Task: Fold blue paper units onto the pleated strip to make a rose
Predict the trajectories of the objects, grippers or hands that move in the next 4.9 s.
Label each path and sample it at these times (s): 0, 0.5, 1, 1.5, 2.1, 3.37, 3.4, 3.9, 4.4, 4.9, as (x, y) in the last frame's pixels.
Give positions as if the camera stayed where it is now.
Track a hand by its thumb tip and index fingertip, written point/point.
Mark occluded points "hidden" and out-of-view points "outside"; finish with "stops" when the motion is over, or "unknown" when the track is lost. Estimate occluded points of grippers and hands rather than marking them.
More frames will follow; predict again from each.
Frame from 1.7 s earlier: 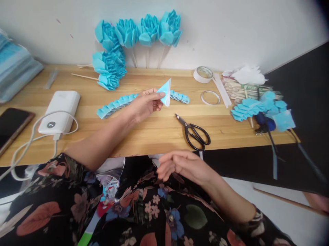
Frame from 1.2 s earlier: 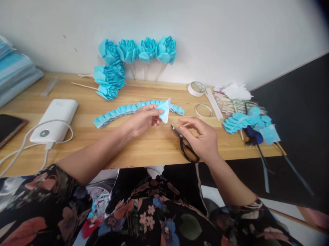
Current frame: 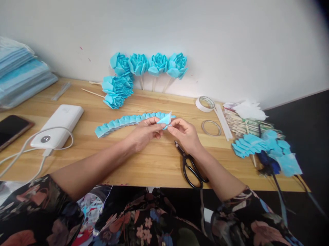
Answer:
folded blue paper petal: (166, 120) (167, 121) (167, 121) (167, 123) (167, 123) (168, 129) (168, 128) (167, 130) (167, 131) (165, 127)
left hand: (168, 125)/(160, 127) (169, 126)/(161, 129) (168, 126)/(162, 131) (168, 128)/(162, 132) (167, 128)/(162, 133) (167, 130)/(162, 136) (167, 130)/(162, 135) (169, 131)/(162, 137) (168, 131)/(162, 137) (167, 127)/(161, 134)
right hand: (167, 128)/(170, 129) (168, 128)/(169, 120) (168, 128)/(168, 126) (168, 128)/(170, 131) (169, 128)/(172, 132) (173, 125)/(170, 126) (173, 124)/(170, 126) (170, 128)/(170, 127) (172, 126)/(171, 127) (175, 128)/(165, 126)

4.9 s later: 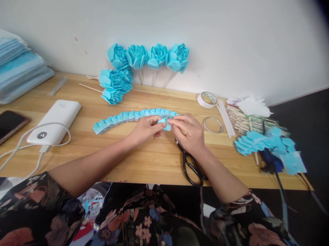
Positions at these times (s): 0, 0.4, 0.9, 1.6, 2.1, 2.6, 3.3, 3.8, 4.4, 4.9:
right hand: (176, 124)/(164, 122) (176, 124)/(163, 122) (174, 121)/(169, 117) (172, 123)/(172, 130) (173, 123)/(172, 131) (172, 126)/(175, 130) (172, 126)/(175, 132) (170, 127)/(175, 132) (173, 125)/(180, 130) (172, 126)/(177, 131)

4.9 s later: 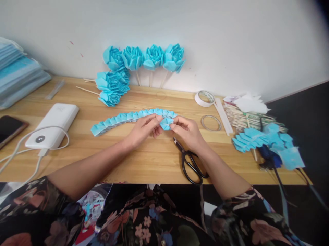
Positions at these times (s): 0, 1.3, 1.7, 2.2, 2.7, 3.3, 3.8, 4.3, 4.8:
small white tape piece: hidden hidden hidden hidden (175, 141) (175, 141) (176, 140) (183, 137) (172, 127)
left hand: (165, 118)/(161, 128) (163, 122)/(159, 127) (164, 123)/(160, 128) (166, 126)/(160, 130) (165, 124)/(160, 128) (168, 127)/(161, 130) stops
right hand: (170, 126)/(175, 130) (175, 117)/(174, 121) (170, 123)/(171, 128) (169, 126)/(172, 130) (182, 132)/(178, 131) (183, 140)/(180, 138) (179, 143)/(175, 144) (186, 137)/(185, 138) (177, 129)/(172, 130)

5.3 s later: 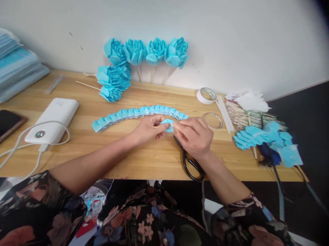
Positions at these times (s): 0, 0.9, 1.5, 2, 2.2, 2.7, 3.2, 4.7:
folded blue paper petal: (168, 126) (167, 124) (170, 127) (171, 131) (171, 131) (175, 127) (172, 122) (172, 125)
left hand: (170, 125)/(166, 129) (170, 123)/(166, 128) (171, 127)/(166, 130) (174, 131)/(167, 134) (175, 131)/(168, 134) (176, 132)/(172, 133) (173, 125)/(166, 129) (172, 127)/(165, 130)
right hand: (178, 126)/(173, 127) (176, 128)/(169, 127) (175, 125)/(172, 115) (172, 129)/(168, 118) (172, 129)/(168, 119) (176, 126)/(172, 114) (175, 125)/(173, 111) (178, 118)/(172, 112)

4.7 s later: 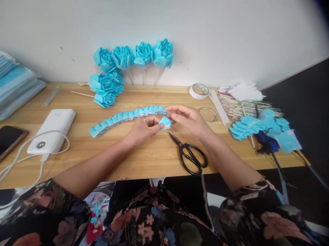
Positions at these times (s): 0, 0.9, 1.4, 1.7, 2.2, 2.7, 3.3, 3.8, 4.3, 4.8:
small white tape piece: (167, 126) (162, 124) (163, 125) (163, 128) (160, 127) (160, 128) (160, 127) (161, 126) (163, 125) (162, 128)
small white tape piece: hidden hidden (171, 135) (175, 128) (167, 118) (165, 120) (162, 123) (163, 122) (164, 121) hidden
left hand: (165, 126)/(159, 129) (160, 117)/(156, 123) (161, 116)/(157, 124) (163, 119)/(157, 125) (159, 119)/(156, 122) (158, 121)/(155, 123) (158, 120)/(155, 122) (158, 119)/(156, 121) (159, 118)/(156, 121) (161, 118)/(159, 124)
right hand: (170, 116)/(164, 111) (178, 125)/(174, 126) (174, 133)/(172, 136) (176, 128)/(176, 131) (170, 117)/(166, 119) (169, 121)/(165, 123) (167, 122)/(163, 123) (167, 122)/(162, 123) (172, 119)/(164, 115) (165, 125)/(159, 113)

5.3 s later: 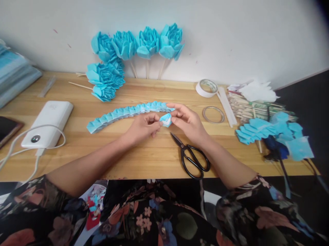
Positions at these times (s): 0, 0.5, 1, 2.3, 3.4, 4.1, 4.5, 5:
left hand: (163, 123)/(158, 128) (166, 126)/(160, 131) (165, 124)/(161, 129) (166, 123)/(163, 129) (163, 113)/(160, 120) (165, 118)/(159, 123) (163, 116)/(158, 120) (158, 107)/(161, 117)
right hand: (170, 119)/(165, 107) (171, 121)/(164, 111) (176, 116)/(168, 108) (170, 119)/(166, 112) (168, 120)/(170, 124) (167, 124)/(169, 126) (169, 121)/(169, 126) (170, 121)/(171, 125)

